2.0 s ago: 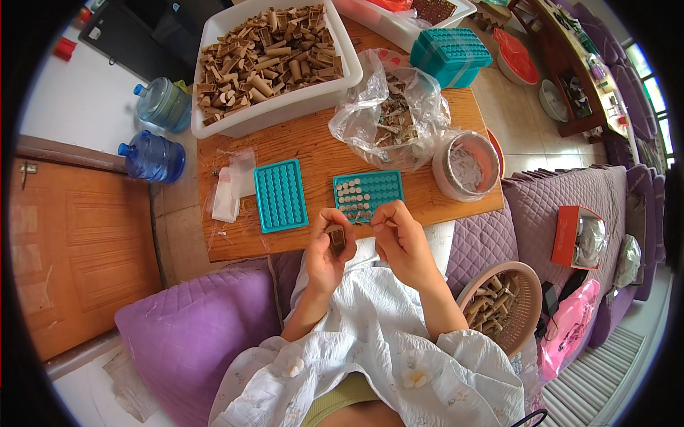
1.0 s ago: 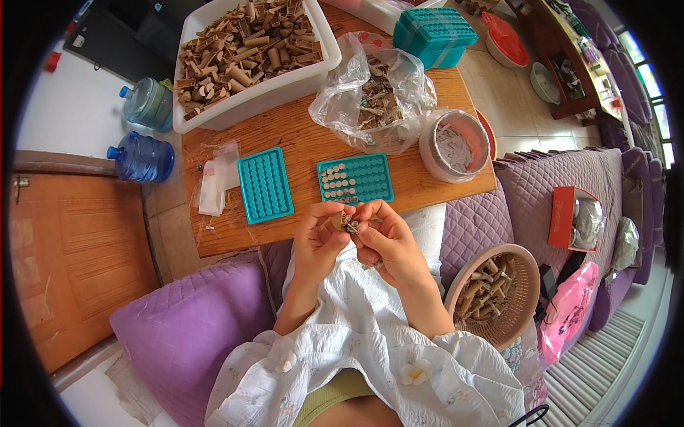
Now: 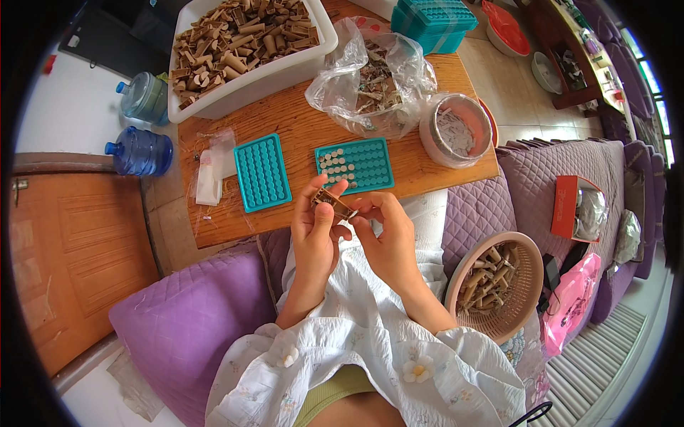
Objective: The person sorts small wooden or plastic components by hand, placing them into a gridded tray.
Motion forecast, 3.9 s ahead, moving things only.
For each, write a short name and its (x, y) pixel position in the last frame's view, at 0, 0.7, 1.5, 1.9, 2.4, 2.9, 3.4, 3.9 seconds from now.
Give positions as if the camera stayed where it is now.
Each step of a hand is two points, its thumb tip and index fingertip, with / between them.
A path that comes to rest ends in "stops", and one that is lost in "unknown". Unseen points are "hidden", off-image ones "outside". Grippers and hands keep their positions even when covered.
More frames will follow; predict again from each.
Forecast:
brown plastic half shell: (333, 204) (332, 200) (297, 202) (307, 212) (313, 213) (315, 216) (318, 218) (322, 213)
small metal part with clasp: (341, 209) (336, 202) (301, 207) (310, 216) (316, 217) (317, 221) (320, 222) hidden
left hand: (324, 202)/(323, 178) (326, 202)/(327, 181) (293, 200)/(295, 180) (305, 212)/(308, 187) (316, 219)/(315, 191) (310, 209)/(320, 193) (312, 212)/(324, 196) (324, 213)/(329, 196)
right hand: (360, 218)/(364, 205) (359, 219)/(360, 187) (357, 164)/(355, 146) (343, 187)/(343, 174) (340, 230)/(341, 225) (351, 196)/(349, 179) (355, 174)/(353, 162) (335, 212)/(329, 204)

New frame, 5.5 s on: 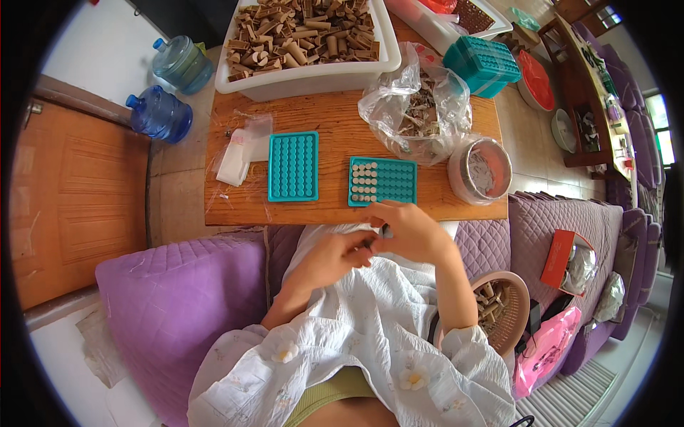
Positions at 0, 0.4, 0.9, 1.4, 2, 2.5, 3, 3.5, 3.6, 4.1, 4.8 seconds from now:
brown plastic half shell: hidden (375, 264) (354, 239) (355, 239) (378, 204) (393, 206) (384, 206) (366, 198) (365, 195) (347, 205) (374, 204)
brown plastic half shell: hidden hidden hidden hidden (427, 189) (406, 210) (391, 209) (371, 200) (370, 198) (351, 204) (377, 202)
small metal part with clasp: hidden hidden hidden hidden (379, 209) (403, 185) (396, 187) (390, 188) (390, 188) (382, 212) (387, 234)
left hand: (366, 247)/(373, 241) (376, 271)/(390, 263) (353, 249)/(367, 238) (358, 240)/(368, 227) (372, 200)/(378, 185) (396, 217)/(395, 191) (399, 218)/(397, 193) (376, 206)/(383, 195) (370, 200)/(379, 189) (322, 183)/(366, 193) (357, 193)/(380, 187)
right hand: (373, 239)/(370, 220) (366, 46)/(359, 44) (354, 38)/(355, 41) (374, 36)/(385, 21) (436, 199)/(435, 185) (411, 222)/(412, 203) (389, 220)/(396, 206) (361, 219)/(368, 208) (362, 219)/(368, 206) (482, 152)/(480, 149) (469, 157)/(468, 151)

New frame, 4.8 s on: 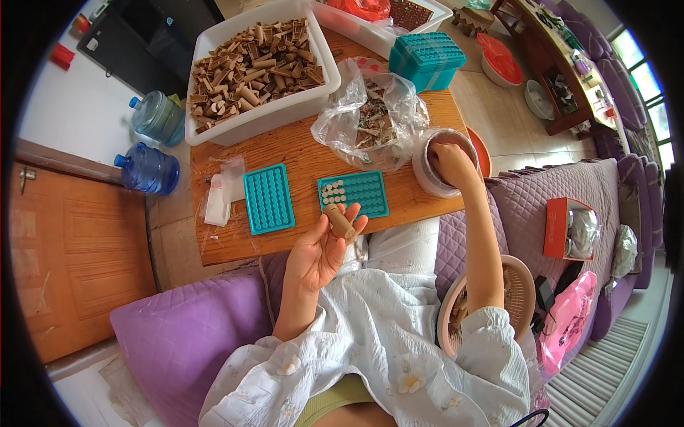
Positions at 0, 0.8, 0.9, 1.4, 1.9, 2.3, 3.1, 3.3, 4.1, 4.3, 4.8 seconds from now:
brown plastic half shell: (338, 222) (334, 226) (335, 227) (336, 234) (346, 237) (356, 237) (371, 242) (374, 244) (393, 252) (457, 259) hidden
brown plastic half shell: (341, 220) (337, 225) (338, 226) (339, 234) (349, 237) (359, 236) (374, 242) (376, 244) (396, 253) (459, 260) hidden
small metal part with clasp: (356, 248) (353, 257) (352, 259) (342, 264) (349, 266) (357, 266) (367, 269) (369, 271) (382, 276) (433, 260) hidden
small white plastic tab: hidden (435, 155) (413, 177) (346, 220) hidden hidden hidden hidden hidden hidden hidden
left hand: (321, 215)/(340, 206) (314, 219)/(340, 207) (314, 219)/(342, 209) (313, 224)/(344, 212) (332, 226)/(354, 220) (345, 225)/(364, 219) (365, 231)/(380, 230) (368, 232)/(381, 232) (388, 238)/(404, 232) (405, 230)/(417, 212) (308, 63)/(301, 61)
right hand: (434, 156)/(433, 151) (443, 161)/(439, 157) (421, 176)/(416, 170) (356, 218)/(349, 205) (360, 227)/(357, 222) (370, 227)/(366, 220) (383, 233)/(384, 229) (385, 232)/(386, 230) (407, 245)/(405, 233) (468, 258)/(468, 248) (478, 243)/(472, 235)

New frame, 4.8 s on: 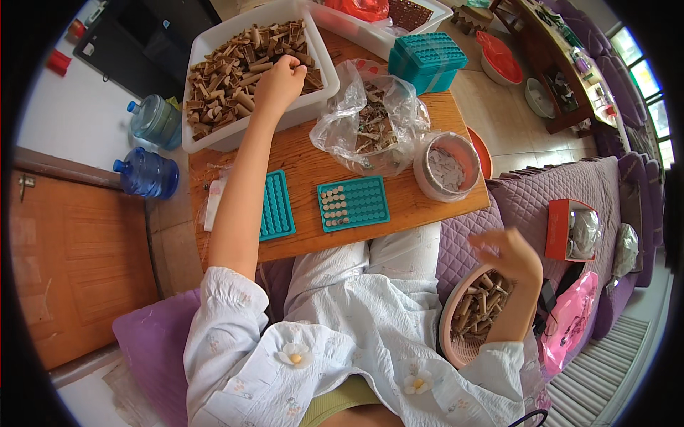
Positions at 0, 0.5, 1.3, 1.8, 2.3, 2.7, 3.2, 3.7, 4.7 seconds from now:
brown plastic half shell: hidden hidden (328, 161) (352, 211) (360, 236) (352, 231) (341, 231) (344, 238) (324, 234)
clear plastic bag of metal parts: (371, 120) (371, 121) (385, 117) (379, 119) stops
small metal part with clasp: hidden hidden (473, 123) (449, 158) (370, 240) (358, 236) (350, 239) (350, 246) (343, 245)
left hand: (307, 66)/(300, 64) (320, 82)/(303, 79) (324, 149)/(335, 145) (345, 209)/(361, 197) (368, 252)/(362, 220) (361, 245)/(358, 212) (330, 233)/(341, 205) (346, 249)/(342, 213) (322, 243)/(318, 215)
right hand: (481, 250)/(474, 241) (418, 109)/(420, 107) (478, 108)/(472, 117) (449, 157)/(446, 150) (377, 249)/(382, 243) (372, 250)/(367, 241) (367, 249)/(359, 234) (361, 243)/(362, 238) (365, 247)/(370, 228)

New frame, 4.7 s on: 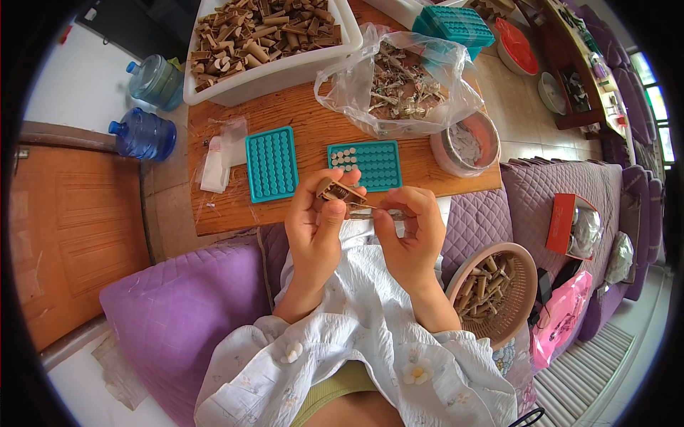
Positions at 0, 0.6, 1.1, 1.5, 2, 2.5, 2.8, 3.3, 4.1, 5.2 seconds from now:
brown plastic half shell: (341, 193) (333, 185) (307, 187) (318, 198) (317, 200) (321, 202) (326, 200) (327, 205) (322, 200) (331, 207)
small metal part with clasp: (360, 208) (345, 208) (313, 194) (329, 195) (328, 199) (327, 201) (330, 203) (336, 204) hidden hidden
left hand: (339, 203)/(335, 172) (312, 180)/(332, 167) (300, 186)/(304, 165) (314, 195)/(316, 170) (312, 197)/(317, 175) (320, 200)/(322, 177) (325, 199)/(327, 180) (326, 202)/(331, 184) (322, 200)/(325, 183) (333, 208)/(336, 188)
right hand: (381, 212)/(391, 192) (365, 205)/(364, 174) (364, 159)/(368, 145) (361, 158)/(363, 149) (363, 165)/(362, 156) (354, 183)/(356, 165) (343, 199)/(339, 191) (357, 149)/(353, 139) (349, 196)/(340, 184) (340, 206)/(345, 198)

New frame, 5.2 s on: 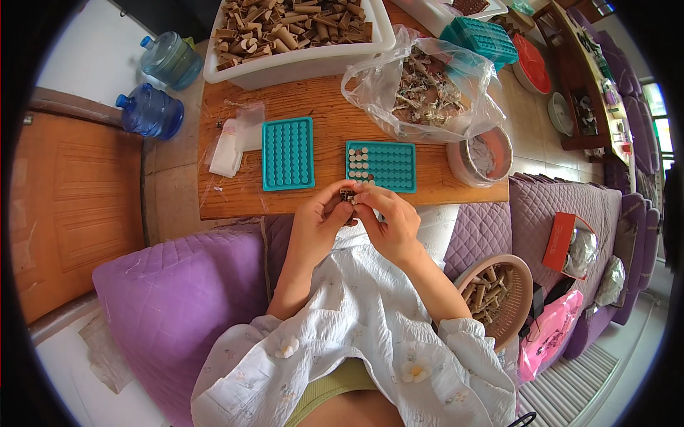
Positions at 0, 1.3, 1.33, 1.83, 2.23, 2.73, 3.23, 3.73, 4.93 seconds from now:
brown plastic half shell: (348, 203) (320, 200) (318, 196) (311, 179) (334, 187) (341, 190) (348, 194) (354, 201) (364, 191)
brown plastic half shell: hidden hidden hidden (359, 80) (370, 183) (385, 183) (393, 180) (399, 196) (371, 191)
small metal part with clasp: hidden hidden hidden (314, 187) (339, 195) (352, 198) (358, 201) (361, 208) hidden
left hand: (351, 204)/(355, 184) (327, 202)/(332, 186) (325, 201)/(328, 183) (300, 173)/(309, 156) (325, 191)/(328, 161) (321, 197)/(326, 162) (330, 202)/(331, 166) (346, 211)/(347, 175) (372, 199)/(376, 185)
right hand: (358, 203)/(367, 196) (331, 33)/(324, 35) (332, 33)/(325, 35) (354, 96)/(359, 79) (370, 199)/(368, 178) (379, 191)/(372, 178) (388, 186)/(379, 177) (397, 206)/(392, 187) (358, 213)/(360, 196)

